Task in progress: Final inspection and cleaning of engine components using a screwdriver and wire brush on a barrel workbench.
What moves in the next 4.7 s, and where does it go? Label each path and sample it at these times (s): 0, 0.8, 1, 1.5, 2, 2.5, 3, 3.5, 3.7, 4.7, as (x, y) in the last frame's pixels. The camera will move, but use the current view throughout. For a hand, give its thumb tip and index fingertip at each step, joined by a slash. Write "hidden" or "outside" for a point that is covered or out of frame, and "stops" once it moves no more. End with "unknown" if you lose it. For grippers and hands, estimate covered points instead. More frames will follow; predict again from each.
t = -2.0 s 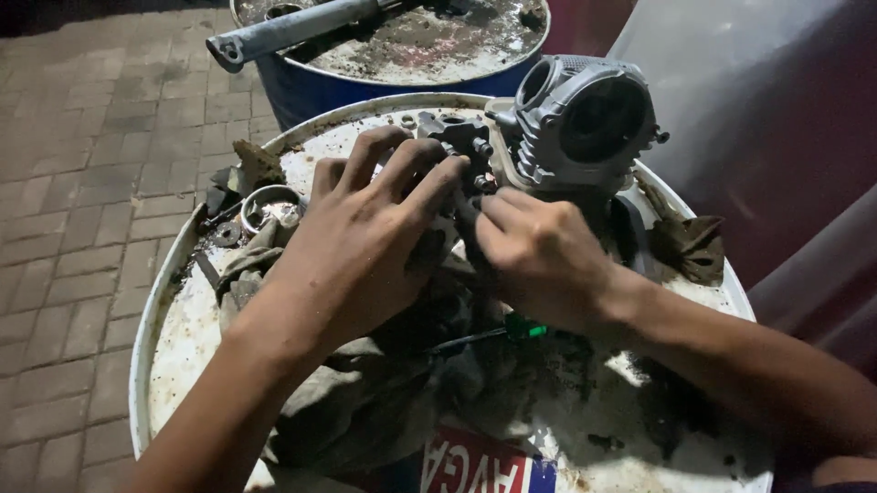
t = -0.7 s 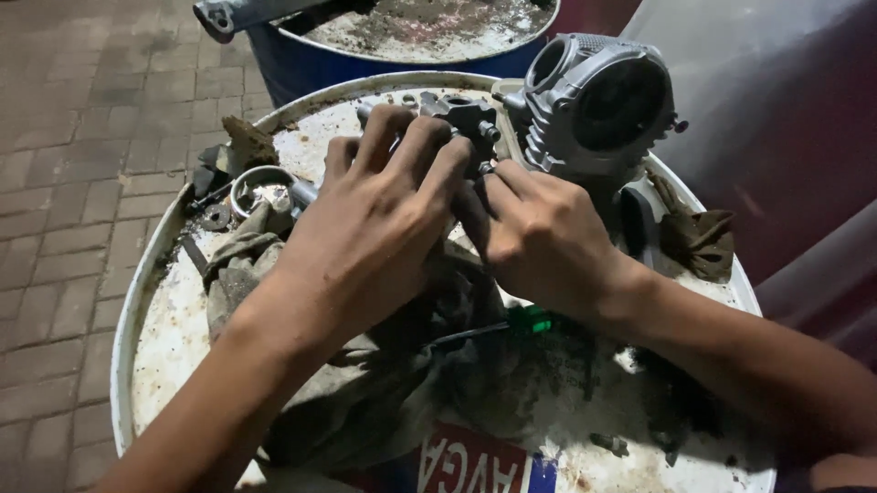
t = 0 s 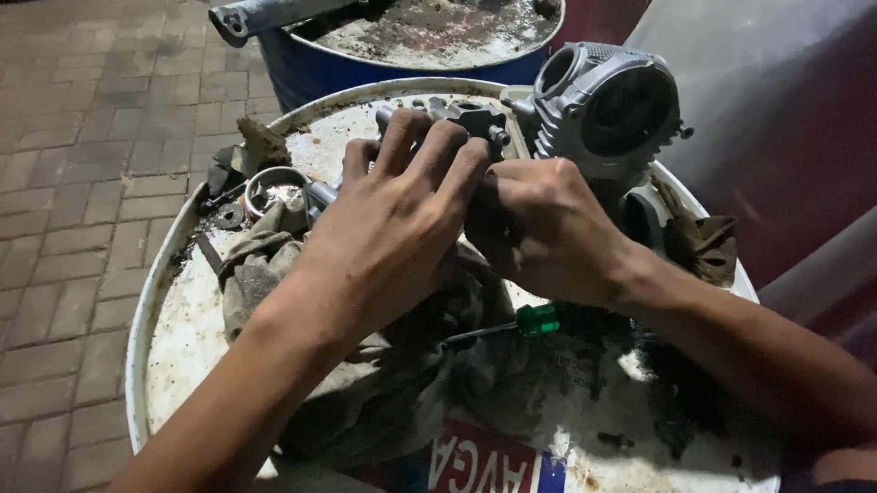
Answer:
long thin metal rod: hidden hidden hidden hidden (514, 218) (571, 230) (581, 234) (587, 260) (585, 264) (617, 185)
small metal engine bracket: hidden hidden hidden hidden (446, 223) (451, 235) (480, 258) (516, 285) (535, 300) (470, 226)
left hand: (456, 240)/(482, 150) (454, 241)/(485, 144) (459, 254)/(482, 151) (442, 231)/(474, 143) (456, 227)/(473, 136) (491, 241)/(510, 199) (564, 257)/(588, 222) (590, 286)/(583, 243) (575, 272)/(575, 246) (502, 219)/(507, 179)
right hand: (464, 233)/(491, 230) (459, 243)/(498, 230) (452, 236)/(490, 227) (495, 233)/(510, 268) (553, 261)/(588, 286) (637, 259)/(637, 279) (605, 259)/(563, 265) (610, 263)/(648, 283) (611, 280)/(614, 291) (727, 190)/(699, 228)

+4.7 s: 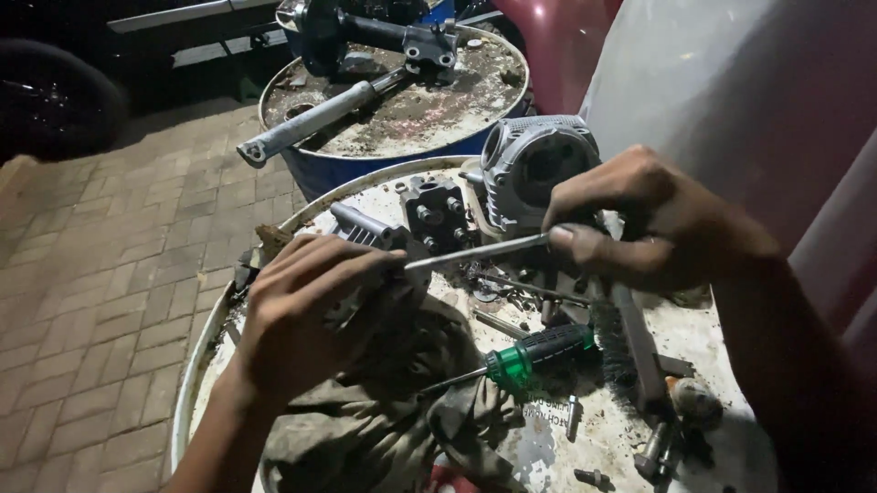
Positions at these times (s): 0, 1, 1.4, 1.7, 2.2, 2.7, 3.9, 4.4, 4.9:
long thin metal rod: (480, 252) (571, 174) (561, 208) (574, 226) (595, 272) (692, 175) (639, 299) (629, 304) (612, 350)
small metal engine bracket: (377, 299) (359, 314) (392, 337) (393, 333) (386, 328) (373, 295) (391, 317) stops
left hand: (406, 289)/(398, 260) (417, 319)/(394, 298) (444, 336)/(429, 312) (441, 327)/(426, 304) (443, 326)/(424, 302) (404, 278)/(405, 247) (438, 319)/(425, 275) (429, 314)/(417, 289) (433, 313)/(422, 288)
right hand: (553, 245)/(559, 273) (521, 263)/(515, 264) (485, 249)/(477, 264) (481, 271)/(481, 280) (475, 326)/(472, 324) (569, 206)/(573, 176) (504, 336)/(504, 313) (493, 313)/(492, 311) (473, 348)/(481, 319)

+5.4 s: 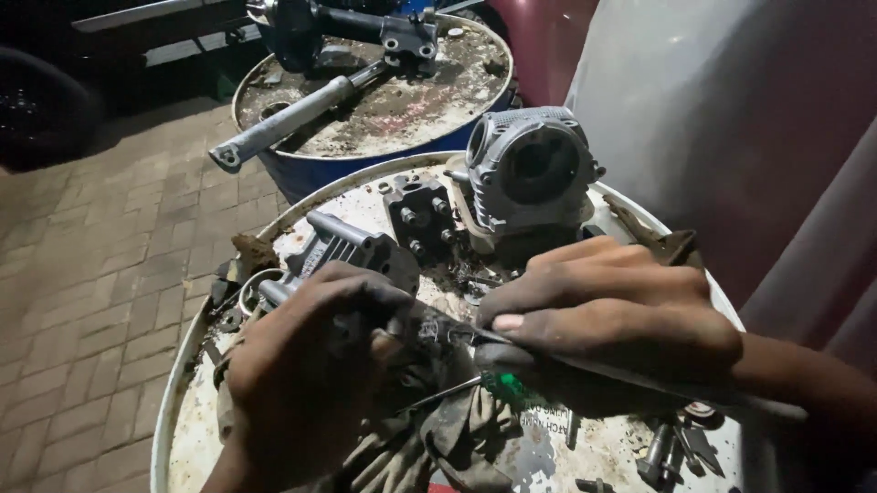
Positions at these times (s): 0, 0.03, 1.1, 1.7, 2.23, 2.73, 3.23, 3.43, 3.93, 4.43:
long thin metal rod: (644, 378) (634, 377) (645, 352) (632, 335) (624, 294) (505, 295) (519, 318) stops
small metal engine bracket: (359, 333) (359, 335) (401, 318) (426, 340) (419, 333) (354, 284) (362, 285) (350, 304) (347, 331) (372, 344)
small metal rocker arm: (444, 331) (441, 329) (467, 282) (460, 280) (464, 252) hidden hidden hidden hidden hidden
left hand: (409, 326)/(391, 292) (409, 324)/(390, 291) (408, 325)/(424, 340) (406, 316)/(438, 367) (399, 311)/(439, 342) (394, 280)/(385, 272) (401, 296)/(389, 252) (401, 288)/(378, 257) (417, 320)/(406, 285) (431, 335)/(409, 306)
right hand: (500, 363)/(505, 327) (488, 363)/(488, 333) (615, 378)/(513, 290) (512, 319)/(498, 299) (481, 273)/(478, 287) (494, 293)/(471, 295) (528, 262)/(524, 277) (621, 260)/(581, 277) (670, 341)/(648, 323) (624, 245)/(575, 257)

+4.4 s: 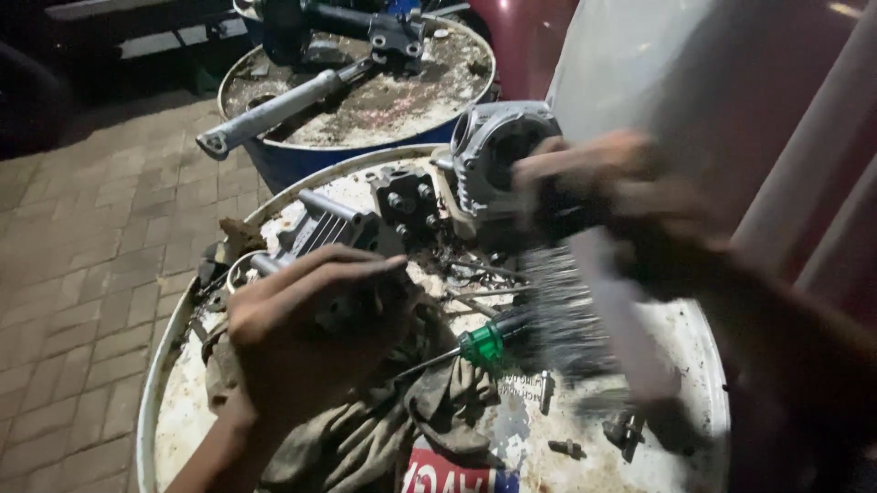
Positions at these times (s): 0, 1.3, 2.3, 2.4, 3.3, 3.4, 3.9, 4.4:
small metal engine bracket: (359, 304) (402, 316) (358, 296) (351, 294) (397, 312) (394, 312) (451, 335) hidden
wire brush: hidden (469, 201) (466, 270) (466, 270) (493, 252) stops
left hand: (413, 297)/(393, 269) (438, 311)/(410, 292) (390, 277)/(386, 245) (390, 279)/(386, 249) (422, 295)/(439, 267) (420, 298)/(434, 269) (467, 318)/(486, 292) (467, 345)/(471, 332)
right hand: (579, 203)/(542, 224) (496, 145)/(499, 177) (443, 239)/(481, 230) (442, 233)/(463, 214) (663, 374)/(645, 357) (678, 411)/(665, 395) (643, 356)/(628, 338) (572, 287)/(552, 274)

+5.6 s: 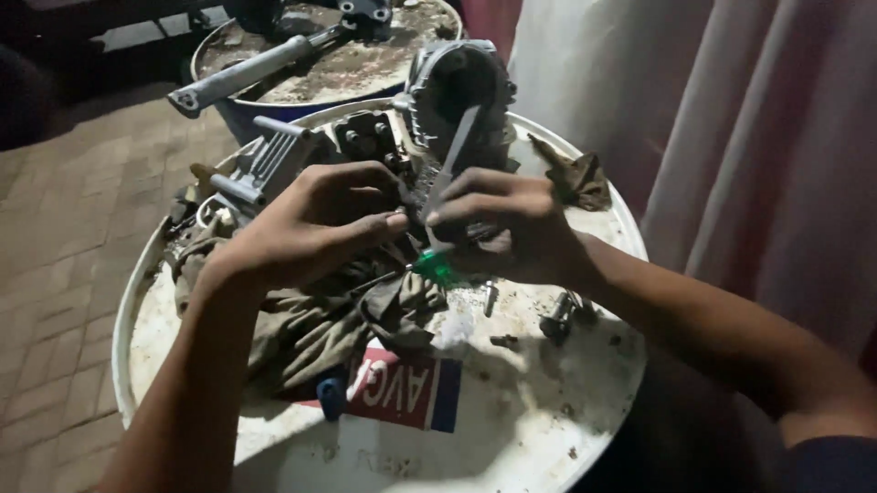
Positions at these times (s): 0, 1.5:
small metal engine bracket: (373, 212) (419, 325)
left hand: (406, 227)/(414, 219) (430, 333)/(443, 320)
right hand: (437, 261)/(427, 225) (447, 330)/(454, 313)

